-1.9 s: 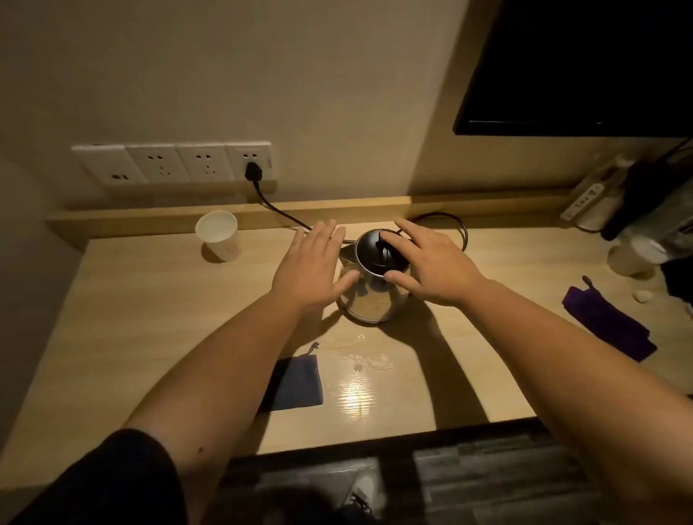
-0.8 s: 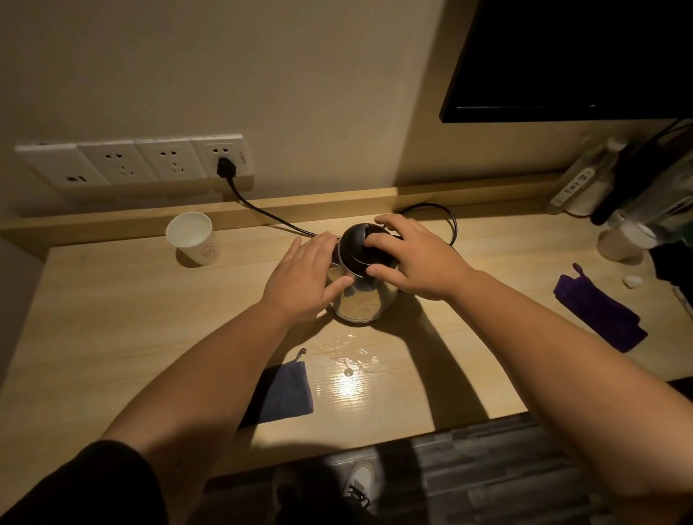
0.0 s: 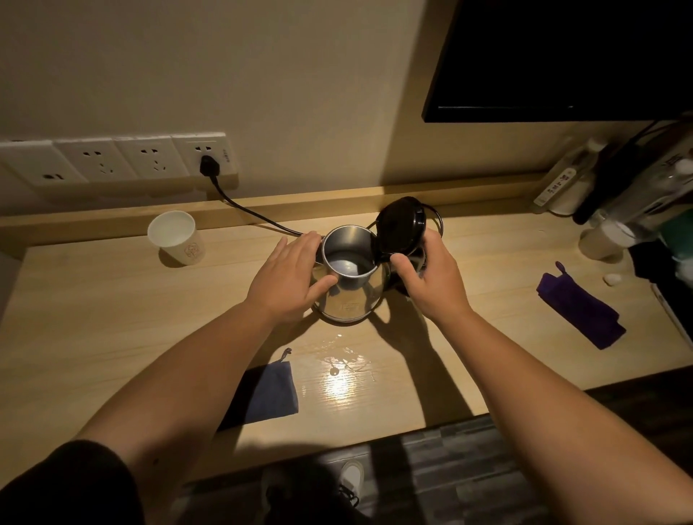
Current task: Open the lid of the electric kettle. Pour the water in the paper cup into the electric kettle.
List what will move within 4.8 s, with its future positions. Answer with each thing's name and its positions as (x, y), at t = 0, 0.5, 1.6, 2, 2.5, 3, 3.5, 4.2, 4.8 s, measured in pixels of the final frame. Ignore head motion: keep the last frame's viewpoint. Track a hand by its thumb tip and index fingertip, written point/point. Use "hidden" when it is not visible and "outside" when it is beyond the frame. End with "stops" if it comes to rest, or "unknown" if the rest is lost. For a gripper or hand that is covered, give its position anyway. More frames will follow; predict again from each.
white paper cup: (177, 237) (177, 237) (177, 237) (177, 237) (177, 237) (176, 233) (178, 235) (242, 254) (287, 236)
left hand: (335, 274)/(320, 232) (335, 273)/(321, 232) (191, 320)/(151, 280) (152, 301)/(121, 267) (184, 263)/(153, 227) (195, 250)/(163, 218) (198, 251)/(166, 225) (260, 277)/(230, 231) (301, 263)/(275, 209)
right hand: (393, 254)/(402, 236) (402, 253)/(406, 244) (224, 315)/(235, 272) (190, 280)/(208, 243) (202, 261)/(220, 231) (212, 260)/(226, 233) (216, 277)/(232, 250) (317, 358)/(336, 339) (373, 362)/(397, 332)

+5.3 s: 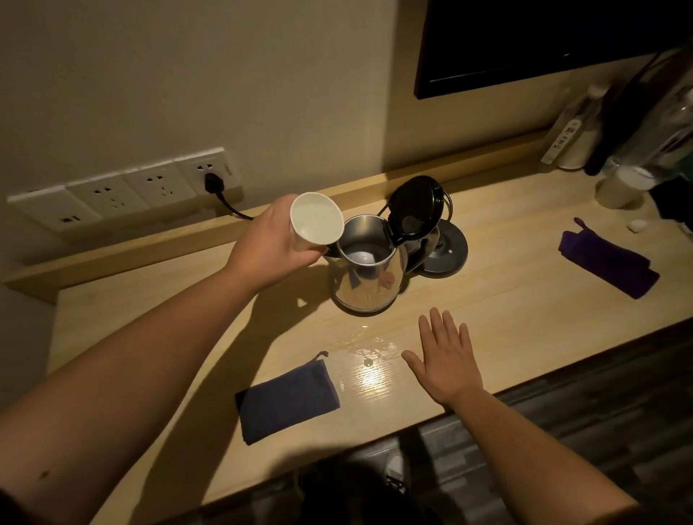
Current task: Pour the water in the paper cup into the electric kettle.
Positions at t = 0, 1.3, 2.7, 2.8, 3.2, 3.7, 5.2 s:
white paper cup: (313, 222) (329, 220) (347, 221) (348, 220) (341, 210) (264, 265) (194, 251)
left hand: (325, 249)/(304, 199) (326, 247)/(327, 195) (324, 229)/(356, 192) (324, 228)/(357, 191) (344, 240)/(342, 180) (281, 289)/(250, 240) (203, 268)/(186, 239)
right hand: (406, 347)/(423, 314) (407, 349)/(423, 314) (409, 348)/(424, 314) (409, 348)/(424, 314) (408, 348)/(423, 314) (341, 351)/(344, 338) (204, 262)/(208, 237)

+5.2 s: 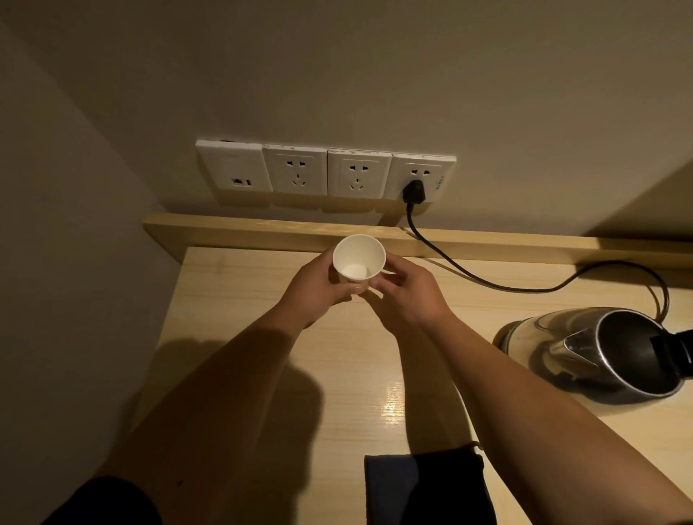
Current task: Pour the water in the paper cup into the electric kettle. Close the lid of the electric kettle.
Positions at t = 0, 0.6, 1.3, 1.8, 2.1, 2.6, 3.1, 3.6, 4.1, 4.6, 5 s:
steel electric kettle with black lid: (593, 353) (593, 353) (593, 353) (593, 353) (593, 353) (598, 370) (583, 359) (588, 366) (599, 374) (609, 390) (609, 390)
left hand: (365, 287)/(352, 244) (350, 306)/(330, 263) (437, 418)/(414, 347) (573, 483)/(536, 402) (608, 414)/(574, 345) (594, 390)/(581, 329) (580, 389)/(575, 331) (581, 389)/(578, 330) (571, 389)/(572, 330) (546, 400)/(537, 337) (448, 506)/(434, 440)
right hand: (368, 279)/(375, 248) (393, 302)/(401, 278) (492, 440)/(498, 384) outside outside outside (642, 378)/(634, 338) (639, 374)/(625, 345) (642, 376)/(626, 346) (639, 387)/(629, 349) (516, 524)/(503, 474)

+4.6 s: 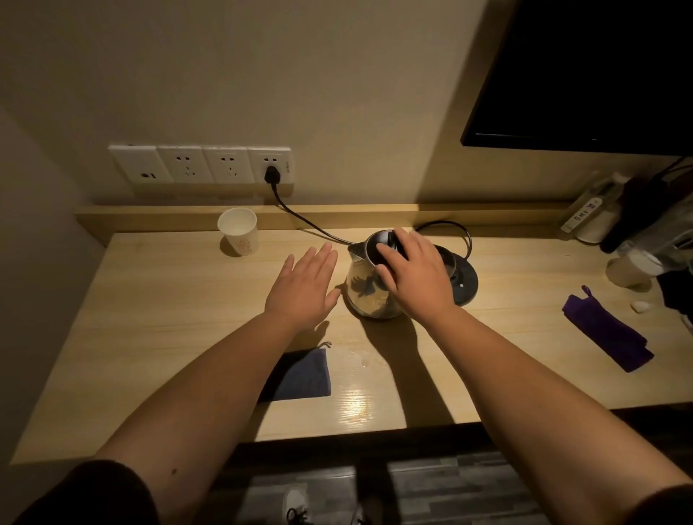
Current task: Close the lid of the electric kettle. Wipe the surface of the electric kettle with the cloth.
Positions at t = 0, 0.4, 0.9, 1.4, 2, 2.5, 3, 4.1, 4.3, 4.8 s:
steel electric kettle with black lid: (376, 275) (376, 275) (376, 275) (376, 275) (376, 275) (376, 275) (376, 275) (346, 280) (337, 276) (342, 271)
folded blue-grey cloth: (298, 375) (298, 375) (300, 372) (301, 391) (306, 409) (305, 391) (319, 318) (292, 267) (288, 262) (298, 253)
left hand: (339, 285)/(333, 248) (285, 367)/(281, 330) (300, 392)/(293, 349) (305, 421)/(294, 370) (295, 437)/(297, 392) (281, 423)/(287, 379) (300, 347)/(297, 311) (292, 285)/(276, 259) (280, 278)/(268, 252) (287, 265)/(275, 240)
right hand: (381, 264)/(383, 246) (321, 364)/(320, 341) (307, 388)/(308, 358) (312, 414)/(311, 380) (320, 433)/(316, 399) (331, 395)/(330, 365) (387, 289)/(392, 259) (340, 271)/(343, 237) (334, 265)/(334, 237) (344, 279)/(382, 246)

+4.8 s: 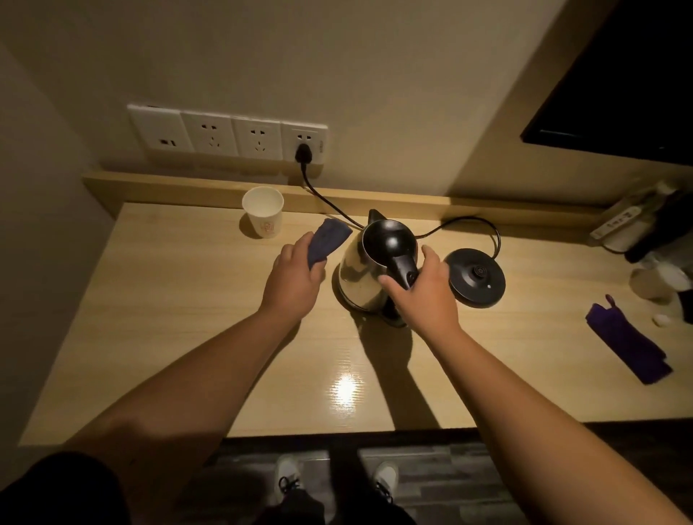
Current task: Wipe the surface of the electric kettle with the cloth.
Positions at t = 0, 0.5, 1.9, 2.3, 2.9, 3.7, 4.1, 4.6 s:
steel electric kettle with black lid: (377, 266) (382, 266) (417, 266) (416, 265) (418, 264) (405, 264) (406, 262) (408, 258)
folded blue-grey cloth: (326, 241) (348, 235) (414, 221) (401, 223) (399, 226) (363, 240) (374, 240) (394, 258)
left hand: (319, 256)/(307, 228) (347, 247)/(334, 223) (398, 242)/(406, 209) (390, 235)/(392, 217) (392, 237)/(391, 220) (356, 247)/(365, 246) (365, 249)/(368, 234) (379, 292)/(399, 259)
right hand: (382, 276)/(422, 243) (391, 278)/(417, 256) (448, 272)/(450, 257) (449, 272)/(450, 256) (451, 270)/(451, 256) (441, 271)/(442, 254) (440, 266)/(441, 254) (443, 262)/(442, 255)

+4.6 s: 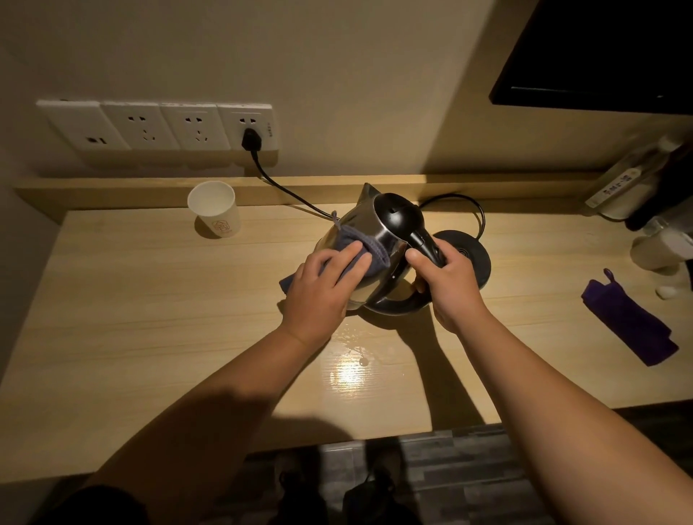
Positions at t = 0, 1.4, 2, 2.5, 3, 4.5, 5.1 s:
steel electric kettle with black lid: (374, 250) (365, 241) (358, 248) (365, 242) (371, 243) (387, 297) (392, 301)
folded blue-grey cloth: (355, 252) (358, 272) (345, 280) (355, 279) (320, 283) (313, 291) (309, 297)
left hand: (341, 292)/(360, 253) (347, 309)/(369, 277) (330, 325)/(351, 284) (341, 315)/(366, 285) (307, 320)/(327, 282) (308, 275)/(314, 256) (304, 283)/(310, 263)
right hand: (408, 253)/(409, 245) (411, 226)/(397, 229) (396, 237)/(389, 229) (411, 228)/(397, 229) (417, 225)/(405, 227) (447, 268)/(408, 243) (391, 243)/(414, 212)

